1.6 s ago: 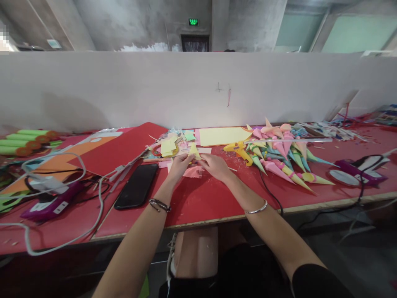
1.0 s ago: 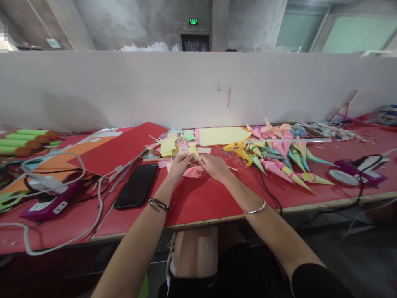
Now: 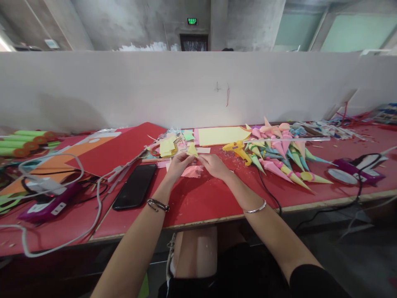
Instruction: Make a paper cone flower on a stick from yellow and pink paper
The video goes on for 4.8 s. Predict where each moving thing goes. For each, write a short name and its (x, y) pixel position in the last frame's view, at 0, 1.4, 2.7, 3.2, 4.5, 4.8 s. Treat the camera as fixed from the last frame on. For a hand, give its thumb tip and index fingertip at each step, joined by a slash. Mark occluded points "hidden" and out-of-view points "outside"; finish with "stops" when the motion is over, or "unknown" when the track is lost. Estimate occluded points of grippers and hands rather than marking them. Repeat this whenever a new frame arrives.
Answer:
wooden stick: (215, 164) (209, 163) (209, 166) (208, 166) (214, 176) (211, 170)

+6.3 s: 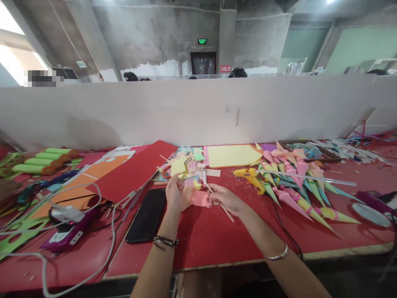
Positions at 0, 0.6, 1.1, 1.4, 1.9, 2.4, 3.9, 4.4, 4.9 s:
wooden stick: (220, 203) (217, 193) (218, 191) (218, 189) stops
yellow fringed paper piece: (196, 184) (198, 180) (209, 183) (209, 182) (204, 179) (206, 180) (207, 181) (206, 186) (206, 185)
left hand: (180, 174)/(181, 177) (194, 177)/(194, 183) (209, 185)/(212, 186) (209, 184)/(212, 186) (207, 182)/(209, 185) (207, 183)/(209, 183) (200, 183)/(203, 179) (211, 189)/(209, 178) (210, 189)/(210, 182)
right hand: (208, 198)/(203, 190) (207, 186)/(206, 174) (213, 182)/(208, 178) (212, 181)/(215, 179) (211, 185)/(206, 184) (211, 183)/(208, 185) (217, 182)/(215, 182) stops

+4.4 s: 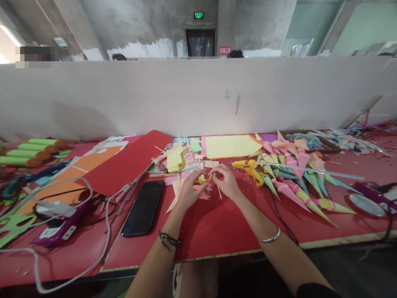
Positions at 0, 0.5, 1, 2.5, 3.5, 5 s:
yellow fringed paper piece: (203, 179) (203, 178) (204, 174) (208, 189) (227, 189) (227, 189)
left hand: (207, 183)/(206, 170) (207, 182)/(206, 174) (203, 182)/(205, 172) (204, 196)/(211, 195) (203, 207)/(210, 205) (206, 211)/(213, 213)
right hand: (214, 176)/(209, 176) (215, 175)/(210, 173) (210, 175)/(209, 176) (213, 197)/(210, 198) (223, 210)/(221, 211) (212, 219)/(212, 218)

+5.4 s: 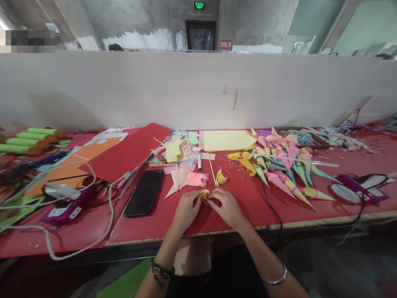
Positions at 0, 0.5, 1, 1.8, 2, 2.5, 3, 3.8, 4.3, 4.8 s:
yellow fringed paper piece: (221, 177) (221, 177) (221, 177) (220, 174) (220, 175) (212, 169) (208, 182) (198, 189) (203, 192) (208, 200)
yellow fringed paper piece: (205, 195) (216, 191) (217, 193) (217, 192) (217, 192) (217, 192) (217, 192) (217, 194) (214, 199) (213, 199)
yellow hot glue gun: (242, 159) (242, 159) (242, 159) (242, 159) (242, 159) (240, 158) (234, 154) stops
left hand: (202, 196)/(207, 198) (195, 195)/(200, 194) (204, 185)/(207, 183) (217, 180)/(220, 175) (215, 180)/(218, 178) (204, 168)/(205, 174) (204, 178)/(207, 181) (193, 185)/(197, 189) (201, 187)/(203, 191) (206, 194)/(211, 197)
right hand: (209, 200)/(207, 201) (222, 196)/(220, 198) (222, 198)/(221, 196) (252, 180)/(249, 180) (255, 174)/(257, 170) (243, 164)/(244, 161) (237, 160)/(236, 156) (226, 192)/(230, 194) (219, 196)/(216, 198) (217, 195)/(213, 197)

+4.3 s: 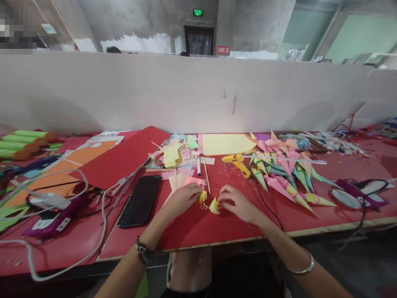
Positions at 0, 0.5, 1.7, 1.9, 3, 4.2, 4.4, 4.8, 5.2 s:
yellow fringed paper piece: (203, 199) (208, 208) (201, 172) (202, 173) (204, 175) (203, 173) (202, 173) (200, 172) (199, 171)
yellow hot glue gun: (236, 161) (236, 161) (232, 157) (232, 158) (226, 166) stops
left hand: (201, 194)/(203, 198) (206, 201)/(212, 204) (195, 170)/(195, 178) (197, 171)/(198, 178) (199, 174)/(202, 179) (198, 173)/(198, 181) (197, 172)/(198, 179) (196, 171)/(197, 177) (194, 170)/(195, 177)
right hand: (220, 203)/(217, 205) (218, 202)/(214, 205) (232, 162)/(233, 159) (226, 166)/(229, 163) (226, 173)/(228, 176) (228, 173)/(229, 175) (228, 174)/(229, 176) (228, 174)/(227, 175) (228, 174)/(226, 173)

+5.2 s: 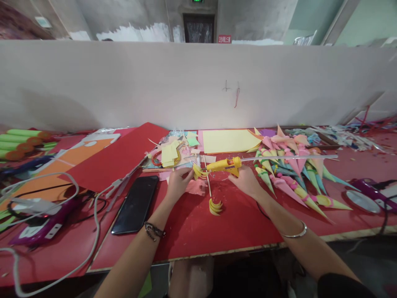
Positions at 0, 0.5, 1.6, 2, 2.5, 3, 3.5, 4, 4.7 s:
yellow fringed paper piece: (199, 172) (199, 172) (197, 178) (188, 195) (200, 199) (206, 205) (205, 207) stops
yellow hot glue gun: (226, 165) (227, 165) (237, 160) stops
left hand: (193, 171)/(195, 178) (194, 170)/(195, 177) (191, 176)/(193, 184) (182, 191)/(185, 193) (196, 193)/(200, 195) (204, 197)/(209, 200) (203, 198)/(208, 197) (202, 204)/(203, 203) (202, 204)/(206, 205)
right hand: (231, 174)/(229, 173) (231, 174)/(230, 174) (239, 167)/(241, 164) (247, 184)/(246, 182) (219, 205)/(217, 205) (215, 204)/(213, 206) (218, 201)/(216, 199) (215, 208)/(212, 207) (214, 208)/(211, 209)

